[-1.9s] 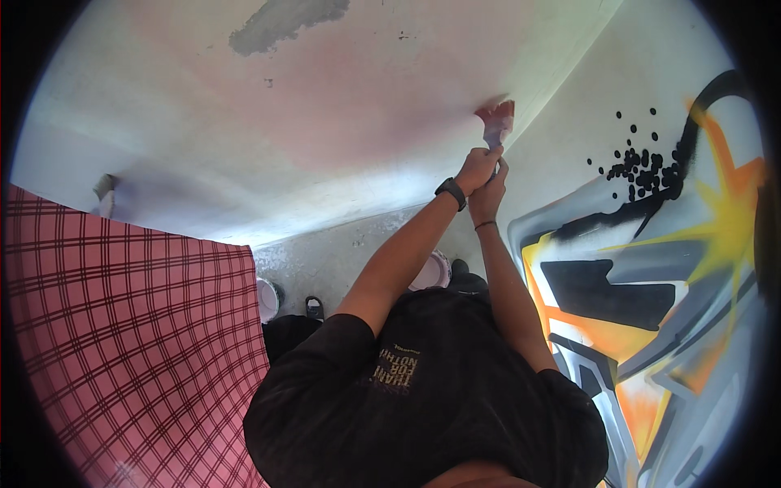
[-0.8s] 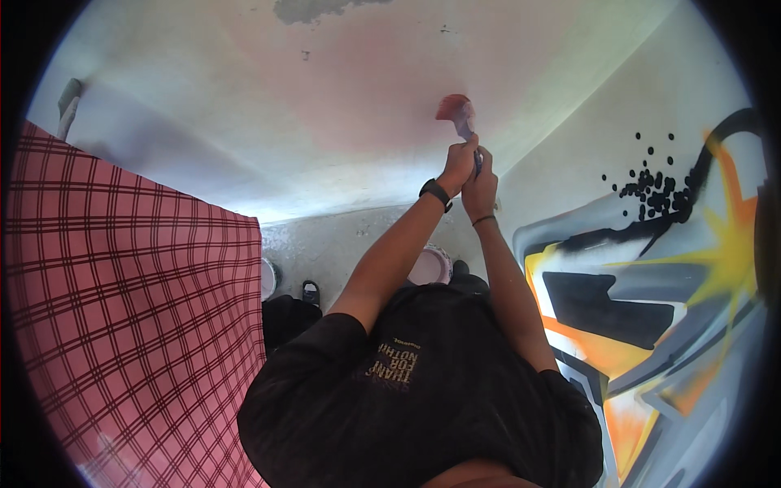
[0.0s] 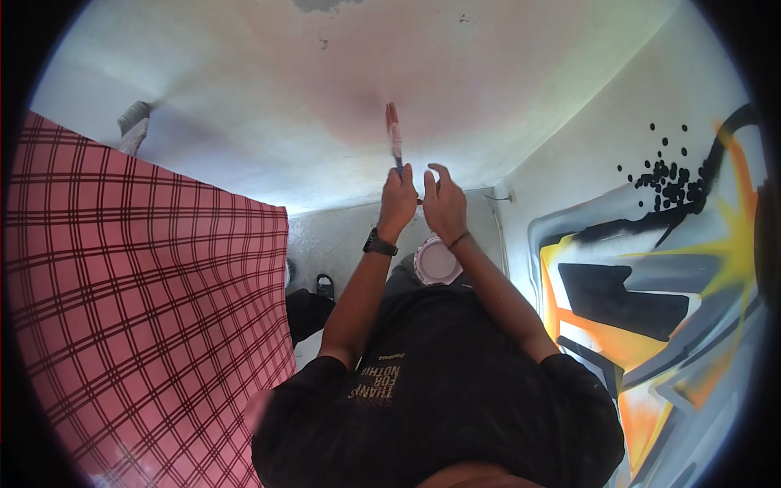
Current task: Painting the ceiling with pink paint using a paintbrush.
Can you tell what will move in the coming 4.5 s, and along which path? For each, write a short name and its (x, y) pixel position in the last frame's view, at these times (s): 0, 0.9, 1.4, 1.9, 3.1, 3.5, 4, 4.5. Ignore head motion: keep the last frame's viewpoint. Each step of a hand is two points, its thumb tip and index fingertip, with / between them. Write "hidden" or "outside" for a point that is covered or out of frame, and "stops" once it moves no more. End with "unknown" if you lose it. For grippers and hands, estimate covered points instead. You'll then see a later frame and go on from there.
wide paintbrush with red bristles: (395, 138) (498, 110) (484, 133) (484, 110) (358, 128) (476, 108) (460, 90) (406, 139)
left hand: (413, 166)/(417, 179) (488, 135)/(486, 140) (438, 165)/(445, 171) (455, 138)/(466, 155) (372, 149)/(386, 147) (480, 128)/(490, 135) (453, 121)/(471, 128) (409, 147)/(429, 150)
right hand: (428, 171)/(431, 162) (484, 124)/(474, 129) (467, 148)/(463, 152) (465, 130)/(469, 135) (374, 157)/(376, 156) (475, 134)/(477, 132) (452, 127)/(466, 119) (414, 151)/(427, 149)

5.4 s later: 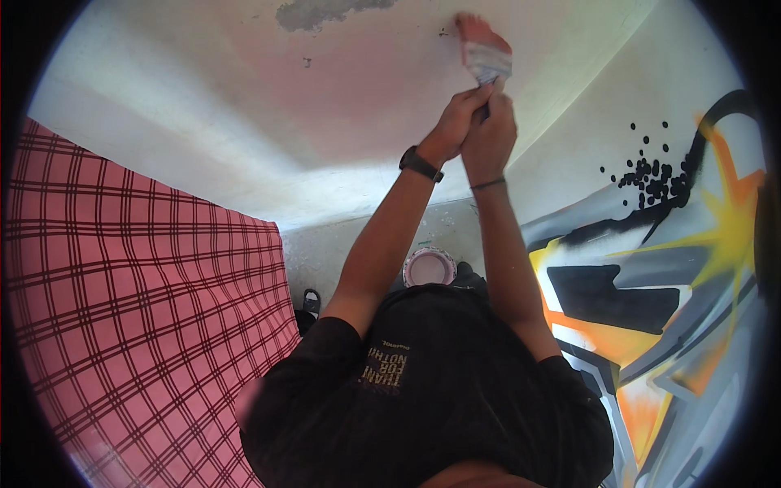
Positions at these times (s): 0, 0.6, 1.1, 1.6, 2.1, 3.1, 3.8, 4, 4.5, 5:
wide paintbrush with red bristles: (487, 61) (389, 148) (423, 113) (509, 20) (437, 108) outside (461, 64) (437, 128) outside outside
left hand: (479, 89)/(497, 99) (392, 161)/(409, 161) (433, 124)/(447, 134) (515, 44)/(530, 58) (437, 128)/(454, 133) outside (468, 81)/(485, 93) (448, 133)/(461, 138) (503, 0)/(522, 19) (508, 8)/(531, 27)
right hand: (477, 103)/(486, 86) (395, 165)/(399, 168) (433, 136)/(431, 135) (513, 62)/(512, 56) (441, 141)/(452, 120) outside (470, 97)/(476, 91) (446, 146)/(448, 145) (503, 27)/(501, 21) (511, 28)/(517, 30)

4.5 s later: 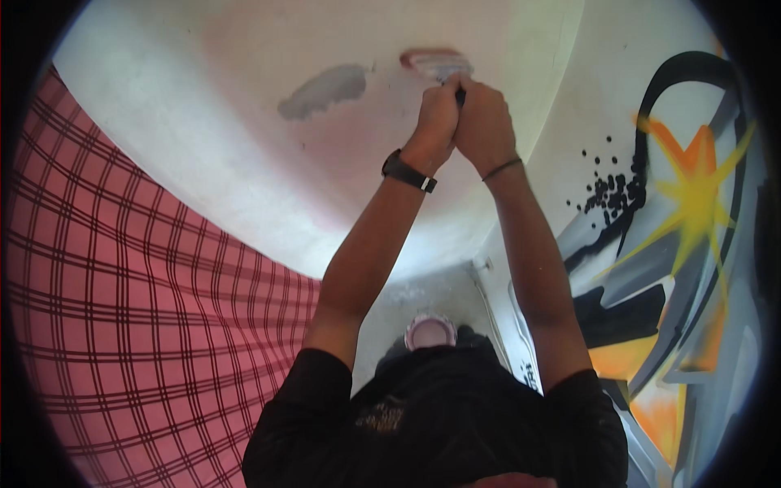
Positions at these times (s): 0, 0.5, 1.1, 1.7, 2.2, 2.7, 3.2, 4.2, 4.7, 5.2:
wide paintbrush with red bristles: (441, 66) (449, 66) (442, 149) (447, 139) (452, 131) (445, 174) (446, 185) (448, 204) (457, 50) (436, 131)
left hand: (454, 77)/(470, 89) (460, 82)/(479, 94) (455, 152)/(469, 155) (498, 10)/(517, 29) (460, 142)/(475, 148) (459, 178)/(471, 177) (498, 26)/(516, 35) (459, 199)/(470, 200) (492, 48)/(508, 52) (448, 150)/(461, 153)
right hand: (456, 99)/(455, 95) (464, 98)/(469, 98) (458, 169)/(458, 164) (499, 27)/(503, 31) (464, 156)/(468, 158) (455, 190)/(458, 192) (501, 36)/(502, 41) (451, 221)/(454, 215) (494, 65)/(495, 63) (451, 165)/(455, 153)

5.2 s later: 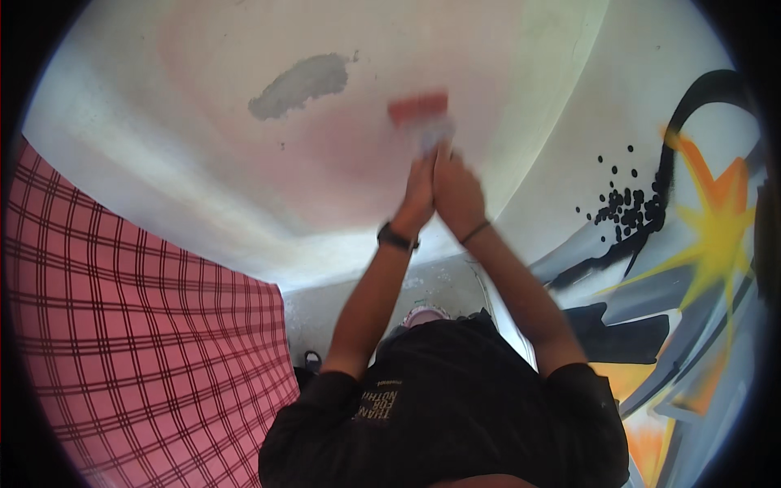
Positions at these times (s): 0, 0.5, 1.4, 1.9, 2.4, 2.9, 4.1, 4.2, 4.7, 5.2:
wide paintbrush with red bristles: (426, 126) (431, 133) (427, 184) (429, 128) (481, 8) (447, 194) (458, 118) (443, 159) (456, 137) hidden
left hand: (439, 148)/(455, 151) (450, 138)/(467, 141) (434, 195)/(447, 198) (456, 115)/(480, 116) (495, 27)/(513, 36) (458, 197)/(468, 200) (464, 142)/(475, 146) (454, 180)/(465, 182) (475, 147)/(483, 154) outside/(542, 4)
right hand: (442, 166)/(448, 152) (453, 153)/(455, 156) (434, 210)/(442, 195) (455, 136)/(459, 132) (496, 51)/(506, 44) (457, 213)/(463, 201) (466, 158)/(473, 134) (457, 194)/(459, 174) (469, 164)/(474, 157) outside

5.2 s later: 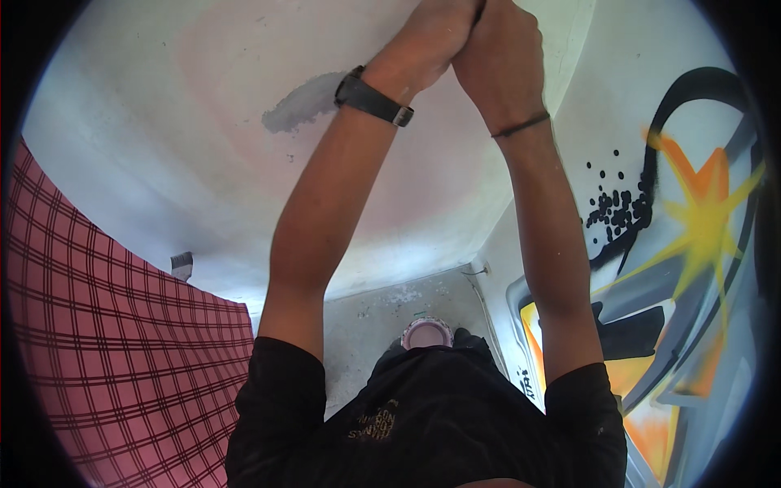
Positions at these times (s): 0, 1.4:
left hand: outside/(506, 11) outside
right hand: (467, 4)/(482, 3) outside

